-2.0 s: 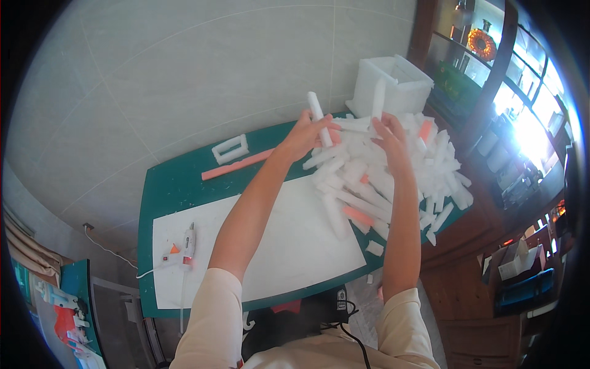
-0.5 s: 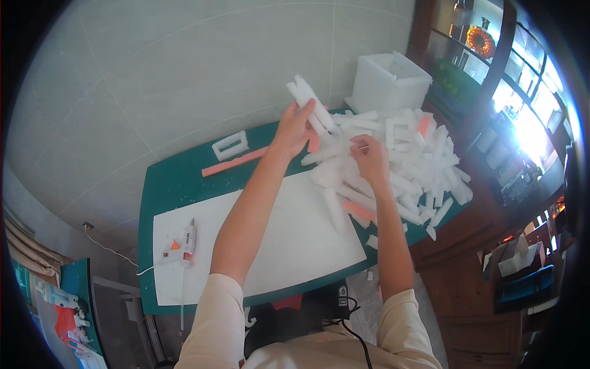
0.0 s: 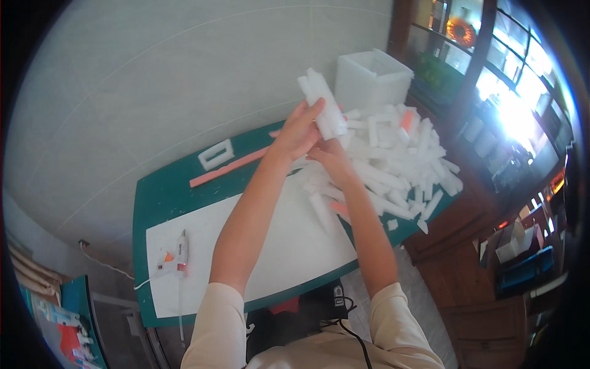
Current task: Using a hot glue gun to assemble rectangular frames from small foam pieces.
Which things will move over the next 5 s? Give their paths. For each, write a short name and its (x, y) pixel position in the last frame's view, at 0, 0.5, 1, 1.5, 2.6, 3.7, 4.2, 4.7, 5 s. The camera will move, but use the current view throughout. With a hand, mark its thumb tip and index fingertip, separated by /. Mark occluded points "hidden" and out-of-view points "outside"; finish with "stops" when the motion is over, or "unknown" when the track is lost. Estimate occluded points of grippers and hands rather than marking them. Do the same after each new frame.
bunch of white foam strips: (323, 104) (318, 129) (245, 142) (242, 158) (253, 172) (251, 178) (242, 199) (241, 210) (240, 216)
left hand: (318, 99)/(325, 95) (318, 126)/(329, 122) (249, 143)/(248, 131) (245, 160)/(246, 145) (257, 174)/(258, 157) (255, 180)/(255, 163) (247, 206)/(245, 188) (245, 217)/(244, 198) (245, 222)/(244, 207)
right hand: (307, 149)/(313, 123) (323, 133)/(324, 131) (391, 135)/(390, 115) (425, 127)/(420, 114) (419, 156)/(416, 141) (426, 121)/(428, 117) (421, 125)/(422, 122) (423, 122)/(426, 119) (429, 122)/(430, 111)

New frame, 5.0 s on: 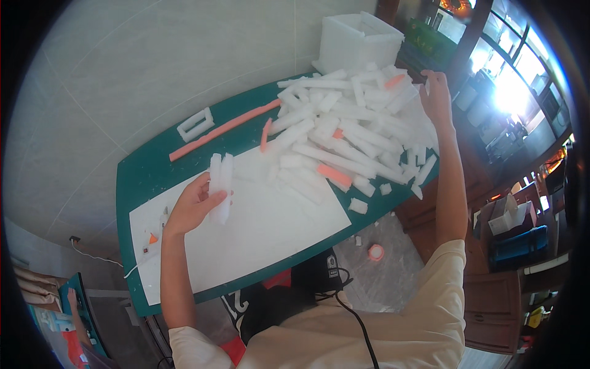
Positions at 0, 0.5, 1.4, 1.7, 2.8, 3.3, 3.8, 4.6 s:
bunch of white foam strips: (220, 187) (223, 190) (243, 193) (242, 194) (241, 196) (231, 214) (227, 204) (209, 199)
small white foam block: (426, 85) (439, 109) (358, 206) (359, 205) (356, 202) (356, 204) (303, 206) (282, 199)
small white foam block: (359, 206) (359, 206) hidden hidden (355, 209) (355, 211) (302, 214) hidden
left hand: (226, 193)/(225, 177) (229, 196)/(227, 181) (248, 200)/(247, 185) (246, 200)/(247, 185) (246, 201)/(244, 187) (236, 223)/(230, 208) (226, 214)/(222, 191) (228, 247)/(227, 227)
right hand: (421, 85)/(422, 74) (431, 112)/(440, 94) (364, 215)/(361, 198) (366, 212)/(362, 196) (366, 207)/(355, 190) (359, 214)/(353, 195) (306, 220)/(294, 202) (288, 210)/(274, 195)

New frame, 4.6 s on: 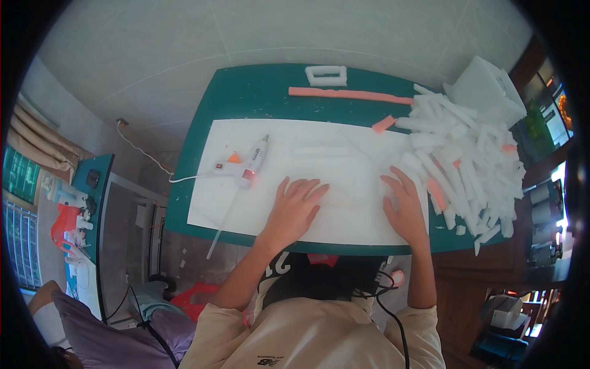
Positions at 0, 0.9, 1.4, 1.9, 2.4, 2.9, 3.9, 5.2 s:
white hot glue gun: (251, 163) (251, 163) (251, 163) (251, 163) (249, 164) (239, 155) (239, 144) (233, 148)
long white foam strip: (332, 198) (335, 191) (329, 192) (321, 191) (320, 188) (328, 187) stops
left hand: (312, 206)/(324, 187) (319, 205)/(328, 183) (275, 206)/(280, 193) (218, 179)/(230, 161) (225, 180)/(235, 161) (223, 170)/(226, 151) (243, 161)/(241, 159) (236, 170)/(237, 153)
right hand: (386, 202)/(383, 181) (429, 206)/(431, 202) (435, 206)/(438, 190) (337, 200)/(331, 184) (325, 195)/(324, 181) (326, 158)/(321, 146) (336, 158)/(334, 152) (357, 208)/(358, 190)

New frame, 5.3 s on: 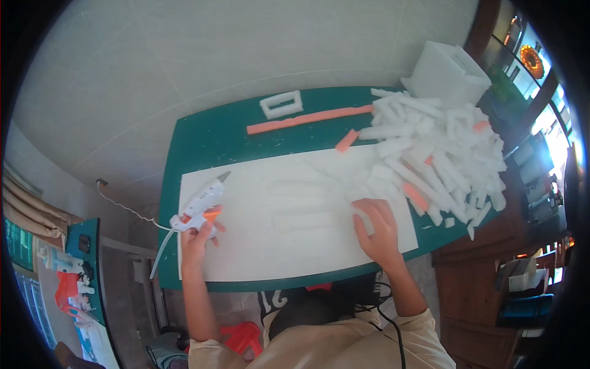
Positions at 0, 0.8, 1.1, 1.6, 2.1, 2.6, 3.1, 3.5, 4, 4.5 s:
white hot glue gun: (200, 206) (210, 233) (235, 240) (239, 238) (243, 235) (244, 231) (247, 240) (246, 242) (231, 223) (229, 213)
small white foam block: hidden (369, 205) (361, 208) (341, 210) hidden hidden hidden hidden hidden (345, 222)
left hand: (209, 221)/(208, 204) (214, 250)/(216, 232) (237, 257)/(240, 242) (237, 254)/(239, 244) (242, 253)/(242, 251) (243, 249)/(244, 252) (244, 259)/(243, 255) (244, 261)/(243, 258) (216, 243)/(217, 222) (210, 239)/(212, 219)
right hand: (351, 225)/(351, 208) (372, 216)/(372, 191) (364, 218)/(363, 194) (340, 217)/(337, 211) (324, 227)/(324, 210) (324, 225)/(323, 210) unknown

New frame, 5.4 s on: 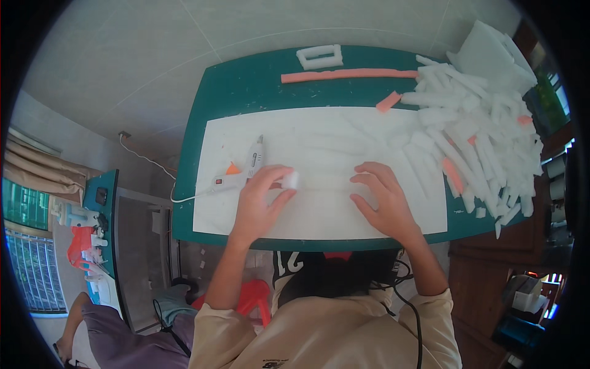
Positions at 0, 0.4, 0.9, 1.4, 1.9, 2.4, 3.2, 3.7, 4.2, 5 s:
long white foam strip: (329, 182) (327, 182) (326, 182) (326, 182) (323, 183) (310, 180) (330, 184) stops
small white foam block: (289, 180) (298, 177) (301, 179) (302, 179) (299, 181) (276, 184) (308, 181) (303, 180) stops
left hand: (295, 196)/(294, 174) (299, 188)/(298, 170) (301, 188)/(304, 173) (302, 188)/(305, 172) (299, 190)/(301, 174) (280, 188)/(284, 173) (306, 189)/(308, 176) (302, 189)/(305, 175) unknown
right hand: (356, 201)/(353, 183) (361, 198)/(350, 187) (361, 197)/(350, 188) (361, 197)/(349, 187) (360, 198)/(347, 188) (344, 198)/(331, 188) (363, 198)/(353, 187) (361, 196)/(351, 186) unknown

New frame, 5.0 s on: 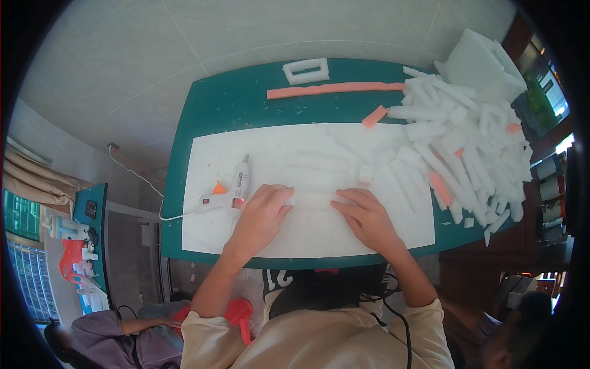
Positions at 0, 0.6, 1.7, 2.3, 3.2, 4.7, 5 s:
white hot glue gun: (239, 185) (239, 185) (239, 185) (239, 185) (240, 188) (254, 213) (242, 210)
long white foam strip: (313, 199) (312, 198) (319, 203) (280, 191) (331, 201) (324, 201) (322, 201)
small white foam block: (289, 199) (287, 195) (314, 159) (280, 145) (367, 199) (358, 205) (356, 205)
left hand: (289, 208)/(291, 193) (285, 204)/(287, 185) (309, 197)/(286, 170) (264, 176)/(262, 164) (217, 210)/(227, 187) (246, 232)/(246, 225) (228, 225)/(232, 207)
right hand: (346, 215)/(335, 205) (347, 212)/(337, 204) (334, 231)/(335, 195) (394, 212)/(392, 192) (349, 215)/(354, 194) (344, 215)/(346, 196) (344, 214)/(346, 196)

